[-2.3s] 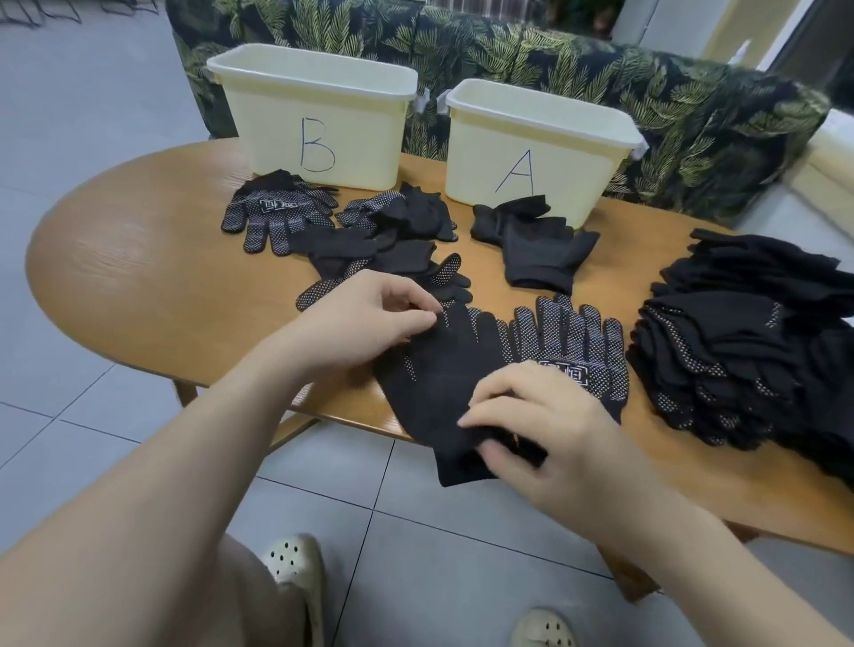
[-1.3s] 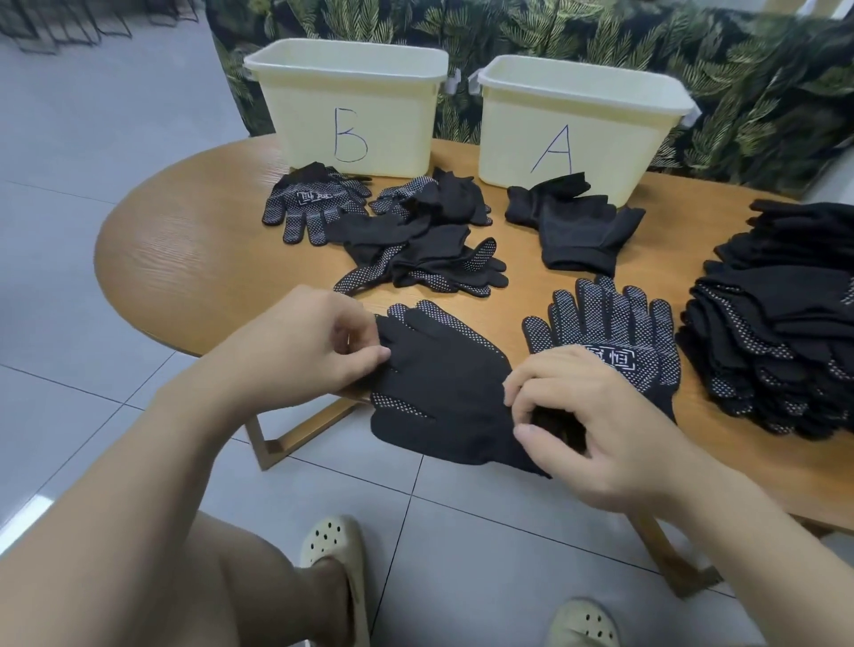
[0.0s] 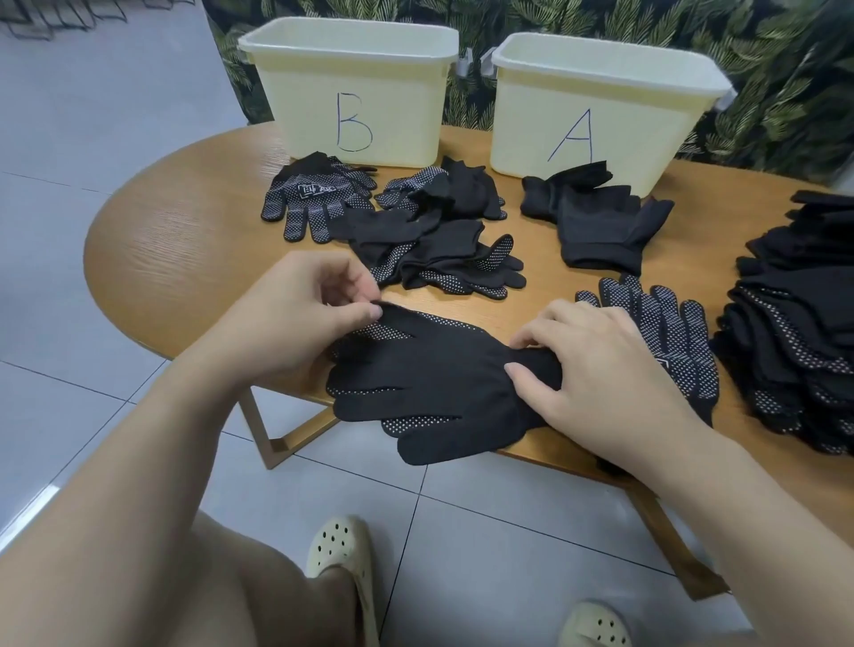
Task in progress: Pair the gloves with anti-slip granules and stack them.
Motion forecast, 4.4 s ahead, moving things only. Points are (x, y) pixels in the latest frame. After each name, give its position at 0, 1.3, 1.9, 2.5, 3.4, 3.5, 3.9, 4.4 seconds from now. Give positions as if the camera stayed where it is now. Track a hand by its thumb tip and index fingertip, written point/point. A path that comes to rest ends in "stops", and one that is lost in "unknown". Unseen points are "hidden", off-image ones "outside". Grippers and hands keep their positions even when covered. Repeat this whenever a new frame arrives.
pair of black dotted gloves: (443, 383) (449, 369) (437, 367) (424, 365) (408, 364) stops
left hand: (377, 312)/(373, 307) (383, 290)/(389, 292) (342, 299)/(342, 310) (367, 298)/(353, 314) (352, 296)/(346, 307) (336, 303)/(327, 318) (356, 328)/(336, 347) (358, 316)/(341, 331)
right hand: (511, 362)/(514, 357) (522, 342)/(533, 346) (486, 355)/(486, 351) (472, 365)/(462, 359) (426, 368)/(410, 348) (425, 369)/(408, 346) (427, 373)/(406, 344) (430, 378)/(399, 349)

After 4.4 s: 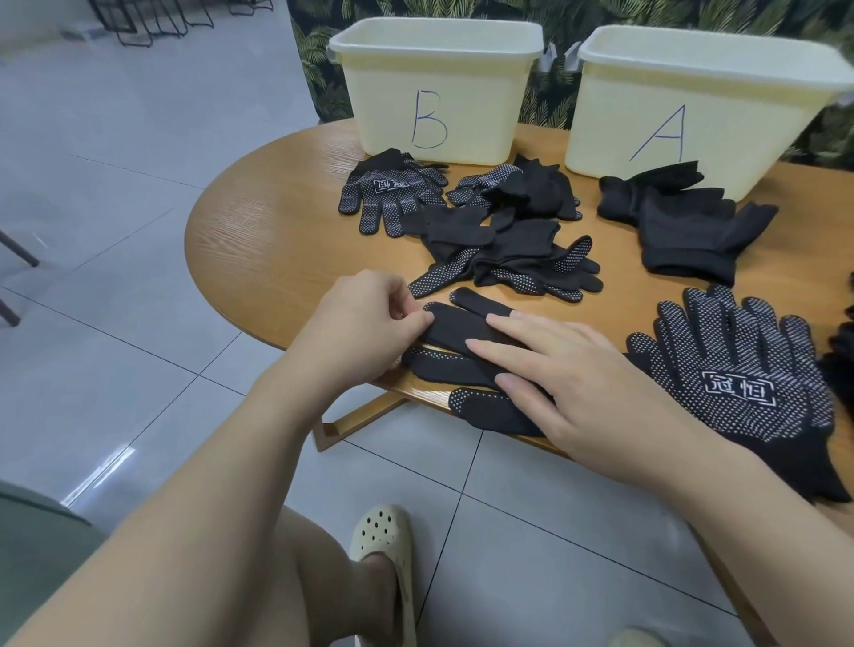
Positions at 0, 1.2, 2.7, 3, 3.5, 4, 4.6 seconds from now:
pair of black dotted gloves: (475, 363) (486, 359) (512, 347) (528, 369) (532, 370) (538, 361) (560, 350)
left hand: (430, 310)/(413, 323) (428, 340)/(406, 346) (571, 393)/(576, 337) (547, 398)/(507, 296) (545, 401)/(503, 290) (551, 389)/(501, 287) (537, 364)/(511, 290)
right hand: (504, 376)/(470, 345) (526, 377)/(501, 342) (598, 403)/(580, 376) (613, 399)/(597, 379) (592, 389)/(624, 384) (594, 361)/(633, 296) (626, 319)/(634, 339)

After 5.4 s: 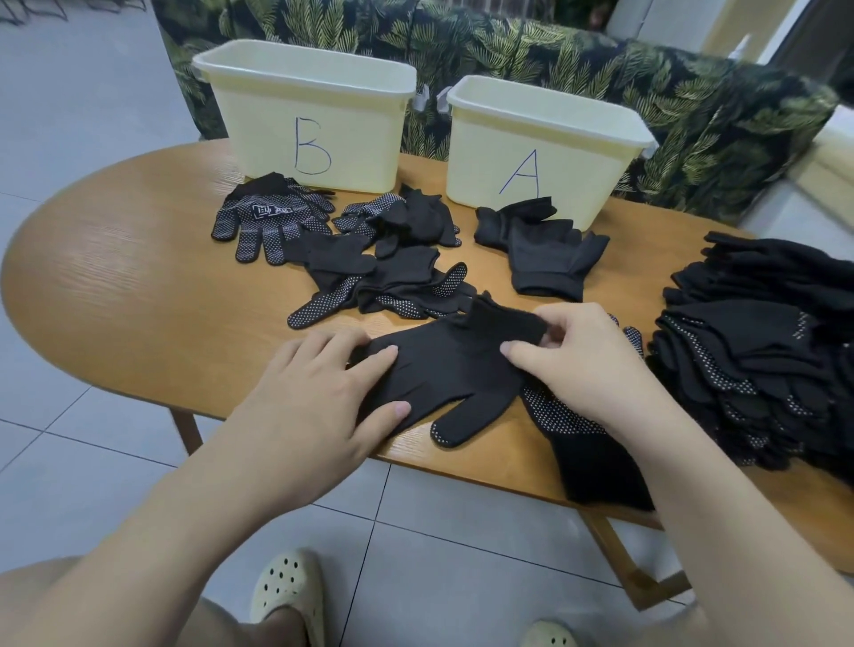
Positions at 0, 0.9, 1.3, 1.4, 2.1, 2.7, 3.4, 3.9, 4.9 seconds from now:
pair of black dotted gloves: (447, 363) (410, 380) (402, 377) (400, 377) (440, 404) (443, 407) (443, 394) (526, 299) (767, 297)
left hand: (402, 403)/(385, 363) (402, 405)/(382, 369) (400, 410)/(380, 351) (394, 417)/(391, 337) (422, 397)/(429, 343) (447, 357)/(432, 341) (446, 355)/(426, 347) (506, 317)/(516, 307) (753, 304)/(725, 315)
right hand: (503, 341)/(512, 352) (437, 367)/(429, 354) (427, 402)/(419, 386) (431, 404)/(418, 387) (480, 419)/(465, 406) (492, 424)/(467, 395) (465, 358)/(466, 334) (567, 272)/(558, 260) (830, 281)/(821, 280)

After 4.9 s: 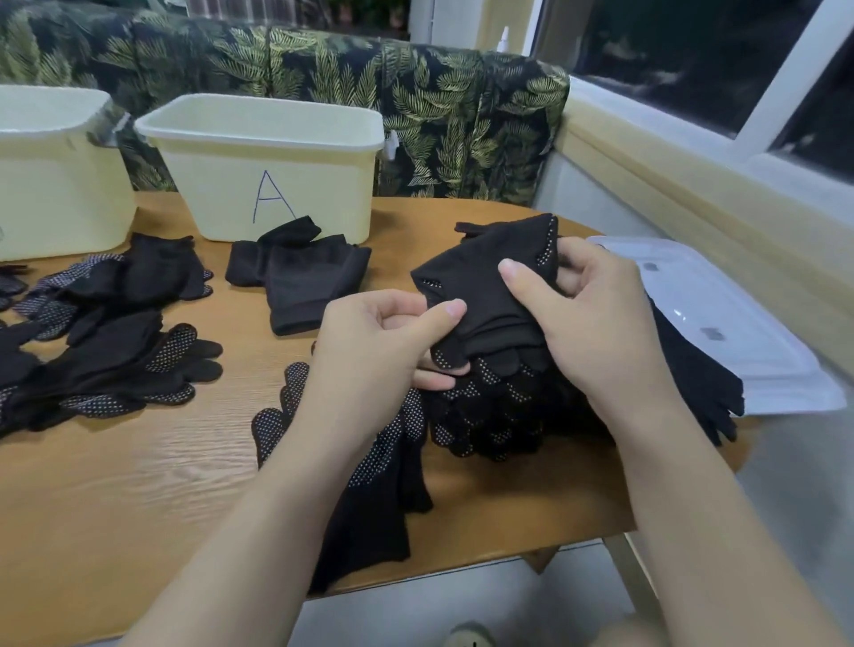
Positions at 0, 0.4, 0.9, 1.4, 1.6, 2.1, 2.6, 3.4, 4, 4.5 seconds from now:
pair of black dotted gloves: (483, 287) (483, 314) (479, 321) (477, 327) (475, 307) stops
black dotted glove with logo: (107, 347) (107, 347) (107, 347) (107, 347) (107, 347) (107, 347) (107, 347) (102, 349) (105, 352) outside
crumpled black dotted glove: (20, 380) (20, 380) (20, 380) (20, 380) (20, 380) (20, 380) (20, 380) (20, 380) (136, 390) (102, 396)
left hand: (454, 305)/(445, 318) (464, 323)/(427, 341) (476, 347)/(485, 296) (462, 364)/(474, 307) (371, 391)/(380, 333) (273, 529)/(297, 433) (111, 492)/(149, 423) (99, 359)/(99, 343) (77, 347)/(69, 358) outside
right hand: (509, 266)/(506, 264) (511, 293)/(522, 289) (492, 330)/(483, 284) (493, 342)/(489, 296) (505, 323)/(499, 276) (336, 443)/(309, 391) (214, 448)/(221, 391) (147, 364)/(150, 343) (138, 380)/(149, 372) (58, 350)/(67, 327)

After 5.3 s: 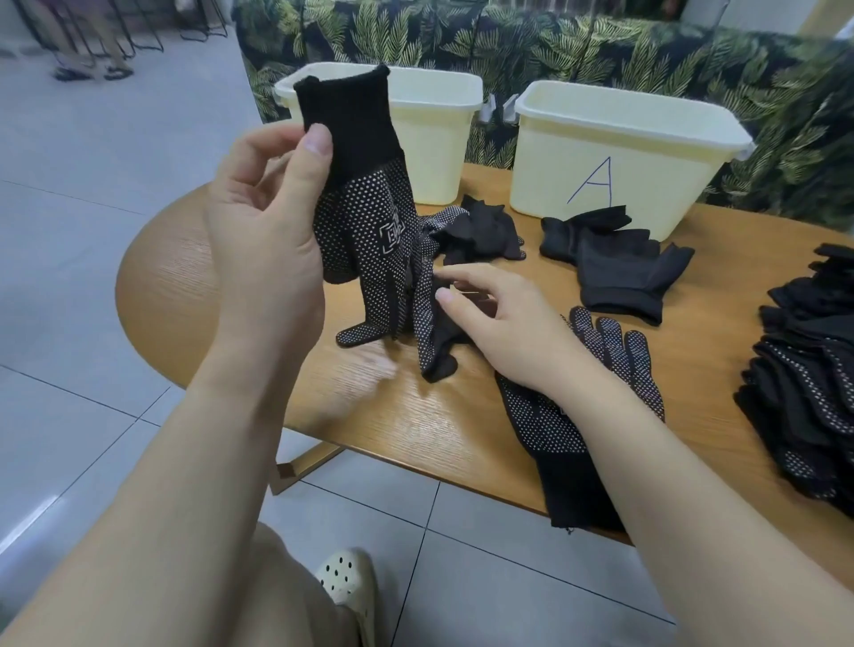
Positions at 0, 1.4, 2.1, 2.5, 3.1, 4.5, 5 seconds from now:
black dotted glove with logo: (367, 220) (622, 233) (607, 335) (598, 385) (592, 419) (609, 428) (602, 427)
black dotted glove with logo: (560, 414) (560, 414) (560, 414) (560, 414) (560, 414) (585, 403) (614, 365)
left hand: (328, 143)/(326, 150) (590, 242)/(589, 226) (566, 354)/(580, 330) (544, 414)/(554, 399) (521, 421)/(536, 415) (594, 445)/(590, 403) (593, 449)/(604, 378)
right hand: (440, 292)/(430, 272) (679, 149)/(688, 134) (633, 293)/(639, 289) (630, 386)/(634, 383) (617, 488)/(606, 480) (674, 414)/(639, 393) (648, 417)/(630, 363)

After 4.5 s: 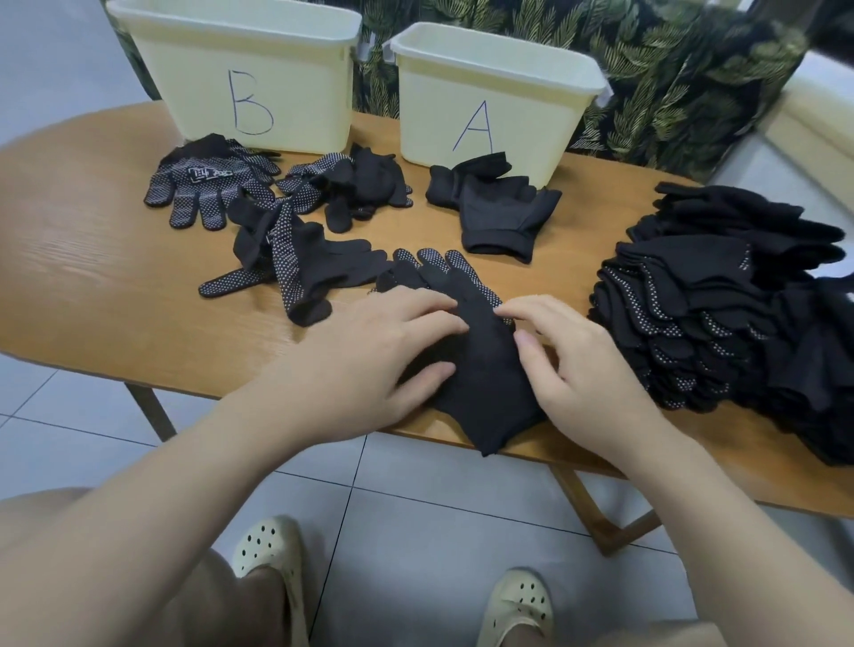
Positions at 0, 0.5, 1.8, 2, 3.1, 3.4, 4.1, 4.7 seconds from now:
black dotted glove with logo: (474, 354) (470, 353) (442, 350) (440, 348) (438, 351) (437, 351) (450, 358) (449, 357)
black dotted glove with logo: (470, 340) (492, 306) stops
left hand: (449, 365)/(454, 331) (448, 369)/(468, 308) (383, 266)/(375, 279) (377, 255)/(371, 269) (436, 254)/(419, 263) (426, 251)/(411, 265) (462, 256)/(451, 264) (459, 252)/(452, 258)
right hand: (525, 334)/(497, 318) (502, 338)/(494, 294) (438, 357)/(430, 331) (437, 355)/(427, 328) (441, 360)/(429, 330) (441, 359)/(431, 332) (478, 366)/(472, 340) (479, 372)/(470, 341)

